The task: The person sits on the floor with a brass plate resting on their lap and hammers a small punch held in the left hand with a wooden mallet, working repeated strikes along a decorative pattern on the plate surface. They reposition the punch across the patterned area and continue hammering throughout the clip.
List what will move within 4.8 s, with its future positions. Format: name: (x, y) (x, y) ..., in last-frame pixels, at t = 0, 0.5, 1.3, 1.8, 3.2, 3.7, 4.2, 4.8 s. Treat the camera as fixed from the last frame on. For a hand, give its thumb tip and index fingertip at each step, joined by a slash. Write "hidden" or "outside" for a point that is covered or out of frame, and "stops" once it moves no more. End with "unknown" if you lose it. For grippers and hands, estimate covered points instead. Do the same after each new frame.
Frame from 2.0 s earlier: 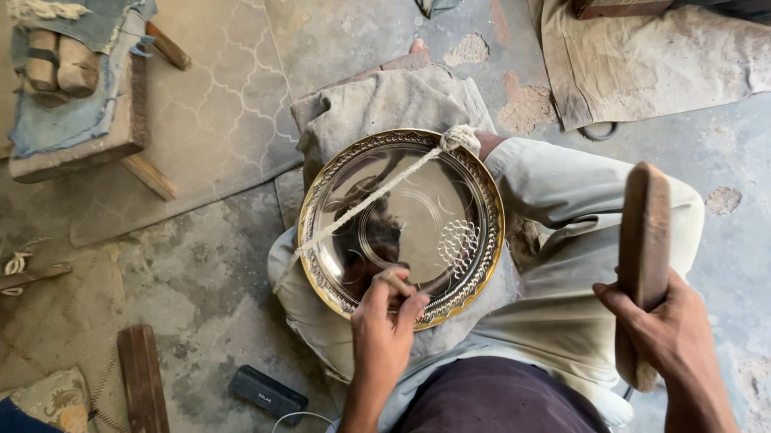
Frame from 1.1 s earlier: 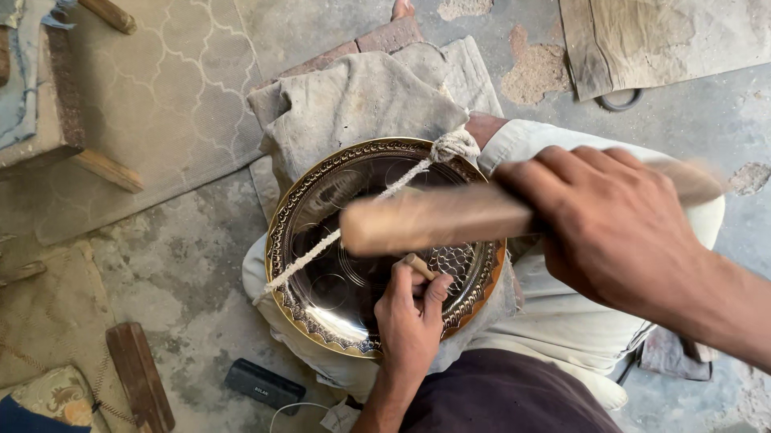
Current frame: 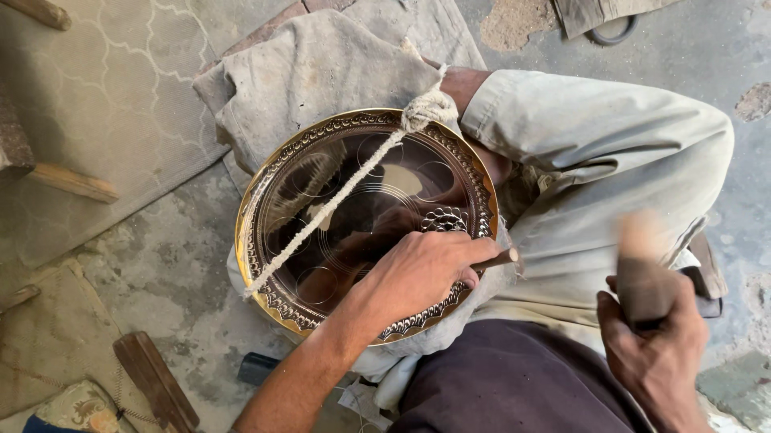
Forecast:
wooden mallet: (644, 283) (651, 257) (602, 228) (560, 173) (604, 274) (560, 210) (515, 150) (598, 206)
small metal punch: (492, 260) (462, 231) (471, 237) (415, 242) (492, 252) (439, 237) (403, 244) (460, 226)
left hand: (472, 276)/(495, 250) (473, 259)/(474, 224) (467, 259)/(471, 226) (440, 246)/(417, 237) (472, 256)/(498, 245) (450, 250)/(437, 227) (434, 247)/(415, 249) (464, 250)/(458, 220)
right hand: (613, 300)/(636, 269) (609, 295)/(641, 267) (594, 265)/(604, 231) (597, 186)/(581, 132) (605, 293)/(621, 257) (601, 227)/(591, 177) (542, 195)/(525, 128) (617, 236)/(601, 192)

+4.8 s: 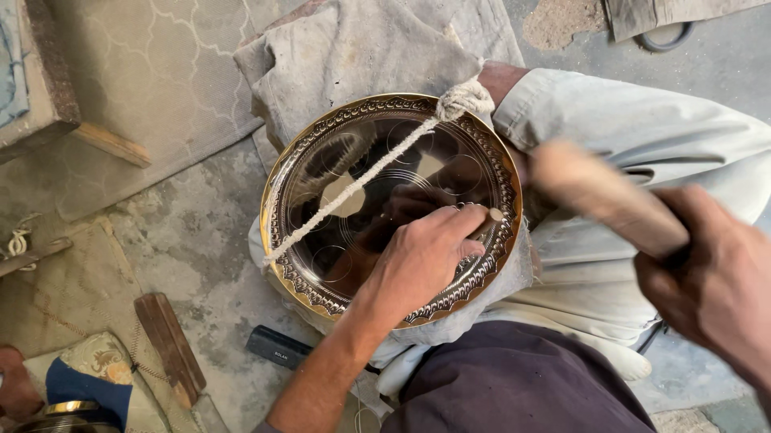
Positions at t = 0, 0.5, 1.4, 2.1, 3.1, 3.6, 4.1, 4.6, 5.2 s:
wooden mallet: (632, 216) (636, 262) (533, 188) (495, 168) (706, 228) (573, 185) (530, 174) (550, 164) (492, 157)
small metal punch: (484, 223) (508, 239) (402, 245) (419, 231) (499, 218) (461, 215) (420, 227) (408, 226) (411, 224)
left hand: (486, 247)/(483, 216) (485, 251)/(508, 230) (428, 237)/(409, 232) (444, 232)/(423, 232) (479, 235)/(494, 208) (465, 232)/(458, 206) (444, 233)/(422, 225) (433, 227)/(414, 219) (436, 223)/(420, 227)
right hand: (648, 250)/(637, 202) (621, 291)/(651, 259) (588, 186)/(554, 139) (566, 162)/(523, 112) (637, 258)/(671, 214) (617, 201)/(594, 158) (561, 192)/(524, 136) (610, 177)/(571, 122) (558, 160)/(513, 105)

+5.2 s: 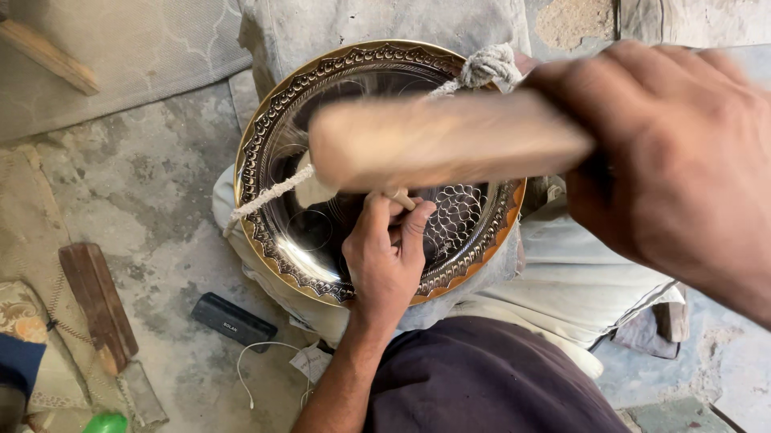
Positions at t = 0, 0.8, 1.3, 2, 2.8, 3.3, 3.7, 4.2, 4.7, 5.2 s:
wooden mallet: (512, 135) (590, 220) (631, 218) (557, 174) (538, 130) (549, 204) (591, 275) (564, 278) (582, 181) (593, 176)
small metal punch: (402, 200) (474, 201) (473, 189) (443, 192) (410, 201) (353, 189) (477, 195) (488, 212) (454, 176) (389, 184)
left hand: (430, 203)/(411, 205) (467, 218)/(473, 189) (465, 210)/(479, 174) (452, 208)/(444, 180) (428, 211)/(410, 196) (389, 193)/(370, 188) (466, 217)/(483, 180) (450, 219)/(487, 206) (443, 196)/(457, 160) (420, 196)/(398, 188)
right hand: (579, 149)/(550, 78) (618, 253)/(625, 210) (613, 253)/(654, 218) (613, 190)/(607, 138) (573, 171)/(567, 112) (588, 240)/(606, 168) (553, 303)/(581, 298) (550, 311)/(585, 287) (575, 232)/(599, 186) (528, 186)/(536, 153)

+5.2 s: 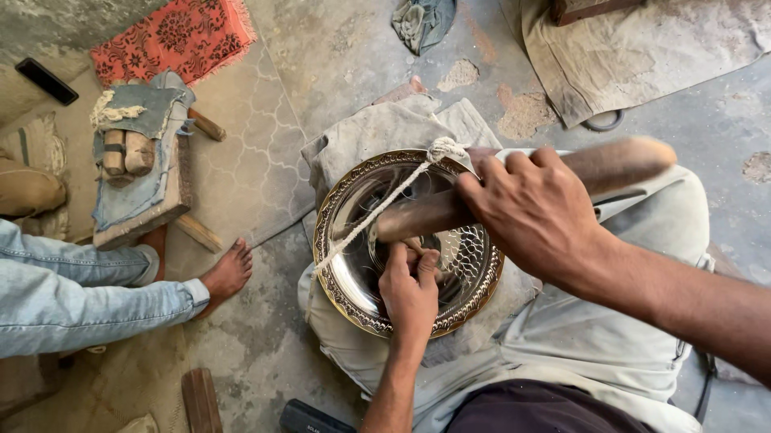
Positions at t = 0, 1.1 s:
wooden mallet: (524, 190) (555, 233)
small metal punch: (413, 245) (441, 236)
left hand: (435, 247)/(421, 248) (451, 253)/(444, 223)
right hand: (490, 209)/(484, 188) (566, 275)/(578, 230)

